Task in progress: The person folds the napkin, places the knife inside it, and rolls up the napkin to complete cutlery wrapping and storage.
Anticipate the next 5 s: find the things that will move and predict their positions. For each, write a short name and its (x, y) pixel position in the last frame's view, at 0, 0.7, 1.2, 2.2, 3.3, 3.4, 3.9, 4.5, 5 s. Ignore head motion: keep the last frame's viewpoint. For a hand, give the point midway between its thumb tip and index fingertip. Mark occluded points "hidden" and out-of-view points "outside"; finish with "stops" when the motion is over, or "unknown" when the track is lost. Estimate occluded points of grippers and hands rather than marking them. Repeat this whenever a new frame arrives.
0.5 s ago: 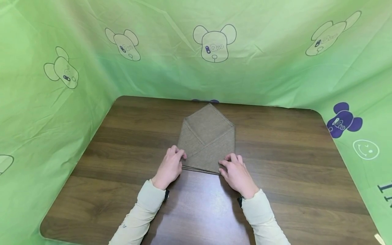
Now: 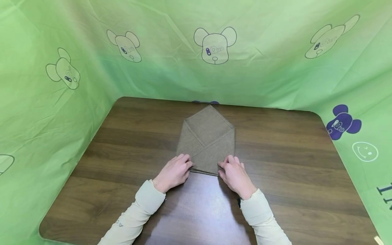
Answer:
left hand: (193, 169) (188, 173) (186, 173) (183, 166) (184, 160) (185, 160) (184, 161) (183, 163) (183, 159)
right hand: (223, 169) (226, 176) (227, 174) (233, 175) (234, 171) (234, 171) (234, 171) (231, 169) (231, 169)

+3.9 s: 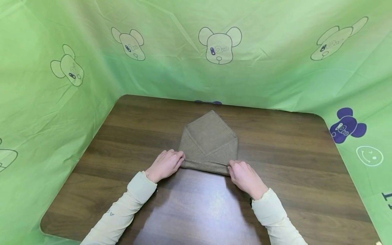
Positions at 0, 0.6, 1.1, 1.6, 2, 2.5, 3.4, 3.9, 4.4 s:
left hand: (186, 161) (185, 162) (185, 159) (186, 159) (188, 162) (186, 163) (188, 172) (186, 169) (184, 168)
right hand: (236, 171) (233, 170) (232, 169) (233, 168) (233, 168) (234, 168) (231, 178) stops

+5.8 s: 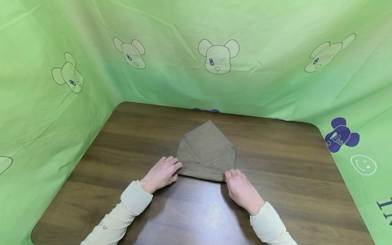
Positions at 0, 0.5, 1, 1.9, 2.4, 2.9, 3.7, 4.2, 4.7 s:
left hand: (182, 172) (181, 171) (182, 166) (181, 162) (181, 161) (178, 165) stops
right hand: (233, 183) (234, 181) (234, 179) (233, 175) (233, 174) (232, 170) (234, 166) (235, 170) (235, 170)

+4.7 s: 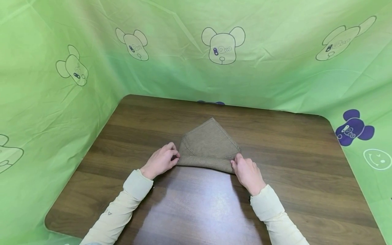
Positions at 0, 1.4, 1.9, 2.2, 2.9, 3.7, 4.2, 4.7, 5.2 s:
left hand: (181, 160) (182, 164) (181, 162) (181, 161) (182, 158) (182, 154) (182, 152) (182, 150) (183, 147)
right hand: (240, 164) (239, 170) (239, 170) (239, 169) (239, 167) (239, 165) (239, 162) (238, 158) (240, 155)

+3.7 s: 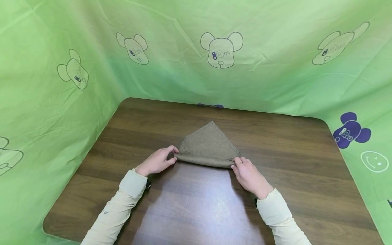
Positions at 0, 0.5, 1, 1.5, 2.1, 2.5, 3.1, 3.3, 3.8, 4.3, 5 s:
left hand: (181, 157) (181, 154) (181, 152) (183, 150) (182, 150) (182, 149) (183, 147) (183, 148) (185, 152) (184, 155) (183, 155)
right hand: (238, 167) (238, 165) (237, 160) (239, 157) (240, 153) (240, 153) (241, 153) (241, 154) (241, 154) (241, 153) (236, 160)

